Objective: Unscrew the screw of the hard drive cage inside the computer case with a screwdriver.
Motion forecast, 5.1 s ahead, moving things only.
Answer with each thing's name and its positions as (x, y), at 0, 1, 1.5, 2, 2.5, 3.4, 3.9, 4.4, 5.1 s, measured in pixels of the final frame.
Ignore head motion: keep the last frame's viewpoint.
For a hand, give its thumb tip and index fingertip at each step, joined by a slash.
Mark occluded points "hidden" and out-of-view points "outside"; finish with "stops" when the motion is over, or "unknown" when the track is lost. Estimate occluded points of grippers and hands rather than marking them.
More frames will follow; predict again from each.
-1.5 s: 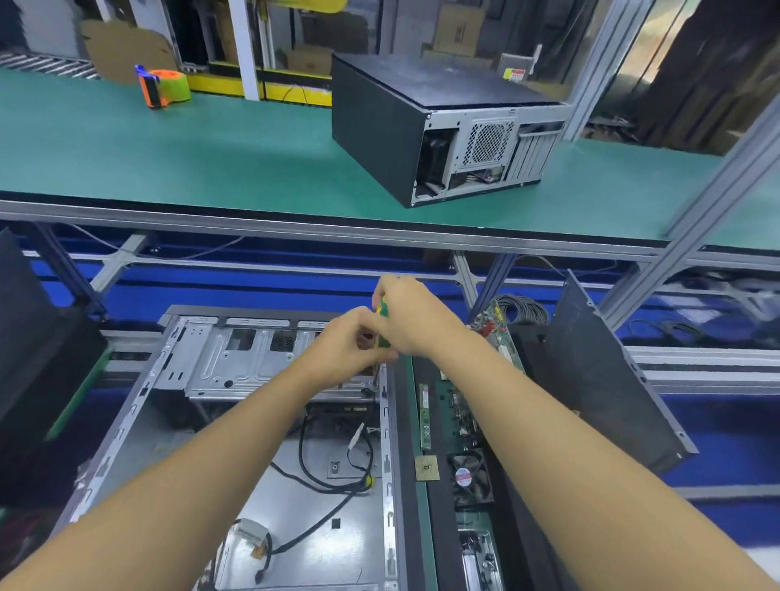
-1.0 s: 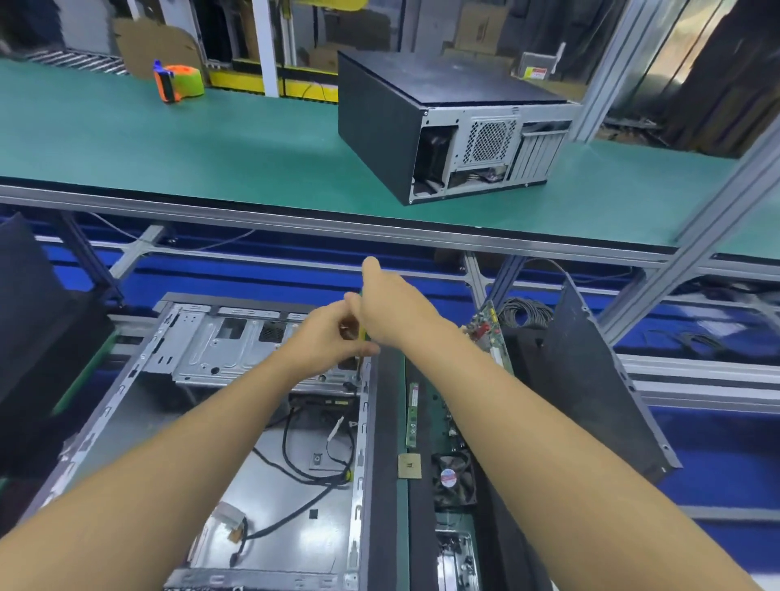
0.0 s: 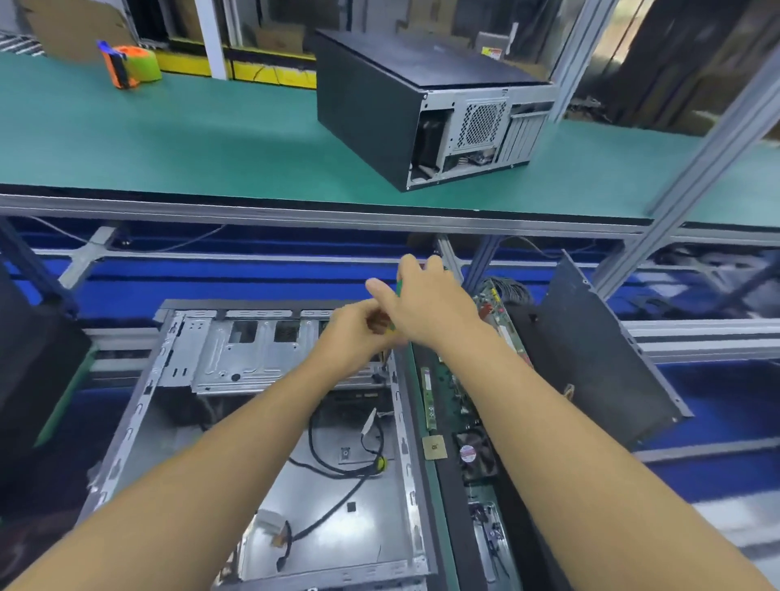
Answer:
green and yellow screwdriver: (397, 296) (381, 297) (386, 297) (389, 299) (391, 321) (441, 291) (558, 382) (584, 380) (349, 289)
left hand: (407, 337)/(400, 329) (398, 335)/(383, 326) (402, 336)/(391, 319) (402, 339)/(392, 323) (374, 368)/(378, 369) (381, 360)/(385, 355) (505, 497)/(505, 498) (515, 466)/(513, 474) (332, 333)/(340, 319)
right hand: (375, 283)/(402, 279) (360, 288)/(386, 285) (363, 290)/(374, 291) (371, 290)/(390, 277) (367, 284)/(367, 289) (440, 259)/(442, 255) (552, 363)/(555, 355) (576, 347)/(594, 333) (343, 249)/(355, 248)

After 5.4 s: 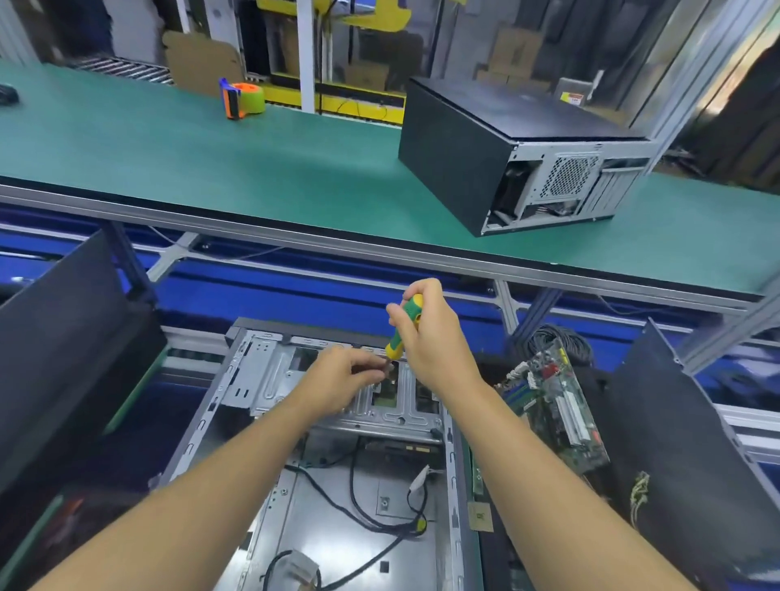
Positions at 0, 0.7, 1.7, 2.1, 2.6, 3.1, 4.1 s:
green and yellow screwdriver: (400, 336) (392, 339) (392, 340) (378, 319) (382, 338) (383, 334) (388, 346)
left hand: (382, 375)/(386, 364) (380, 375)/(386, 367) (387, 351)/(391, 342) (390, 353)/(392, 326) (394, 355)/(394, 336) (397, 353)/(396, 340) (407, 364)/(392, 343)
right hand: (392, 301)/(403, 300) (379, 309)/(391, 305) (366, 316)/(372, 306) (383, 325)/(373, 315) (383, 310)/(388, 306) (378, 310)/(392, 305) (372, 299)/(400, 307)

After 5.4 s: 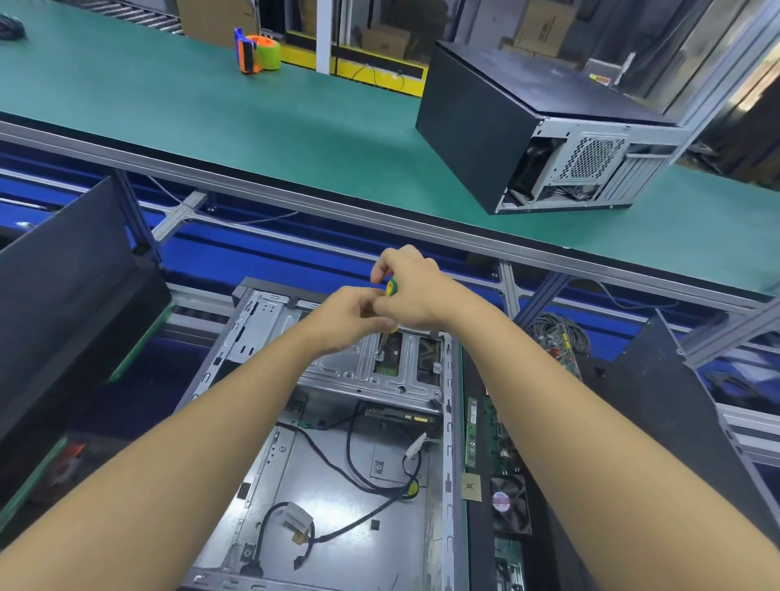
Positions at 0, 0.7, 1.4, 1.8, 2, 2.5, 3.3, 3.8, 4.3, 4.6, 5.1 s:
green and yellow screwdriver: (391, 296) (389, 310) (403, 310) (398, 307) (393, 306) (394, 311) (394, 329) (445, 363) (499, 409) (524, 502) (512, 476)
left hand: (395, 327)/(392, 324) (378, 387)/(356, 418) (382, 381)/(388, 381) (383, 381)/(386, 380) (384, 380)/(386, 380) (385, 381)/(388, 380) (384, 380)/(388, 380) (382, 380)/(390, 381) (384, 380)/(388, 380) (389, 374)/(393, 383) (420, 459)/(412, 483)
right hand: (376, 297)/(376, 282) (370, 281)/(383, 270) (405, 286)/(394, 262) (392, 274)/(415, 273) (389, 287)/(393, 270) (397, 287)/(378, 276) (382, 332)/(379, 325) (383, 352)/(383, 351) (486, 408)/(486, 413) (524, 509)/(523, 521) outside

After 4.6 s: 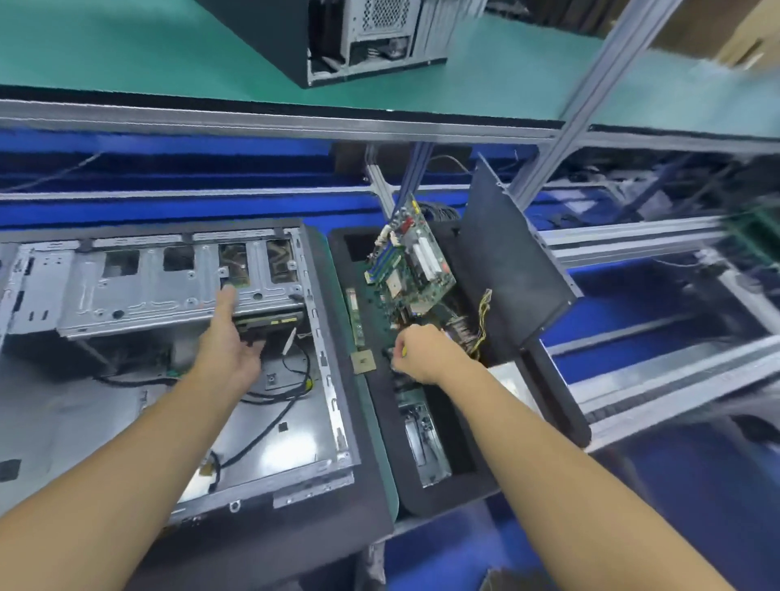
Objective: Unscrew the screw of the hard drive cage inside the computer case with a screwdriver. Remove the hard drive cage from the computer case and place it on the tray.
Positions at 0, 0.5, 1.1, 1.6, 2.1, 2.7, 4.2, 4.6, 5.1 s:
green and yellow screwdriver: (402, 351) (383, 332) (354, 303) hidden hidden hidden (533, 337) (585, 383) (568, 469)
hard drive with green circuit board: (253, 285) (253, 285) (253, 285) (253, 285) (247, 295) (258, 328) (422, 300) (499, 325) (516, 375)
left hand: (238, 285)/(252, 295) (299, 352)/(297, 376) (284, 308)/(275, 319) (248, 327)/(247, 329) (251, 322)/(261, 320) (250, 343)/(250, 334) (375, 309)/(402, 274) (448, 309)/(449, 292) (483, 369)/(474, 342)
right hand: (402, 356)/(405, 366) (436, 414)/(436, 415) (342, 303)/(339, 315) (262, 292)/(258, 282) (266, 312)/(260, 291) (279, 320)/(278, 306) (468, 280)/(466, 299) (538, 329)/(549, 344) (536, 411)/(540, 415)

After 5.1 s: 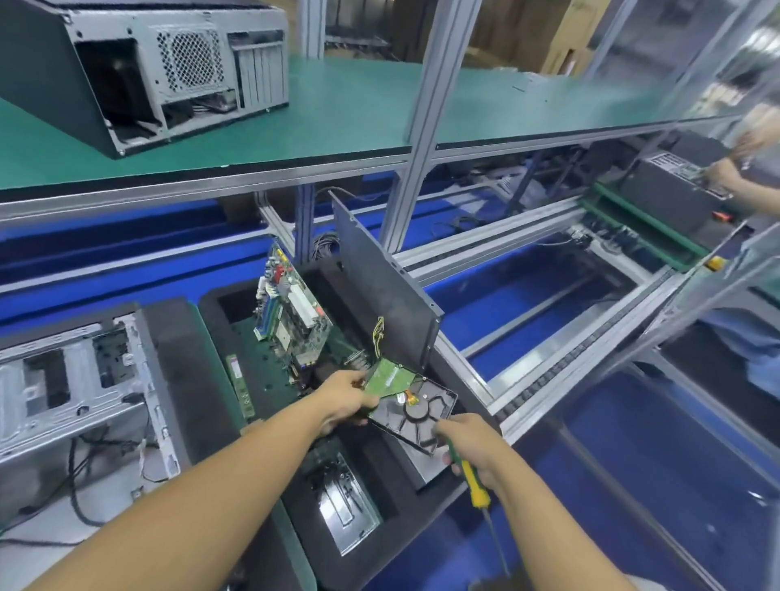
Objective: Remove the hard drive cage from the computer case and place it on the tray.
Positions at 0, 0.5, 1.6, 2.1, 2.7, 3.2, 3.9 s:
green and yellow screwdriver: (473, 485) (483, 491) (418, 429) (244, 404) (260, 470) (232, 494) (242, 497)
hard drive with green circuit board: (408, 403) (422, 413) (419, 421) stops
left hand: (376, 407)/(368, 378) (387, 407)/(391, 377) (353, 357)/(353, 349) (247, 435)/(249, 407) (219, 449)/(255, 418) (81, 540)/(95, 532) (65, 552)/(82, 545)
right hand: (435, 434)/(439, 438) (439, 450)/(447, 454) (389, 402)/(376, 397) (219, 394)/(218, 366) (264, 468)/(259, 457) (229, 513)/(229, 501) (250, 529)/(230, 478)

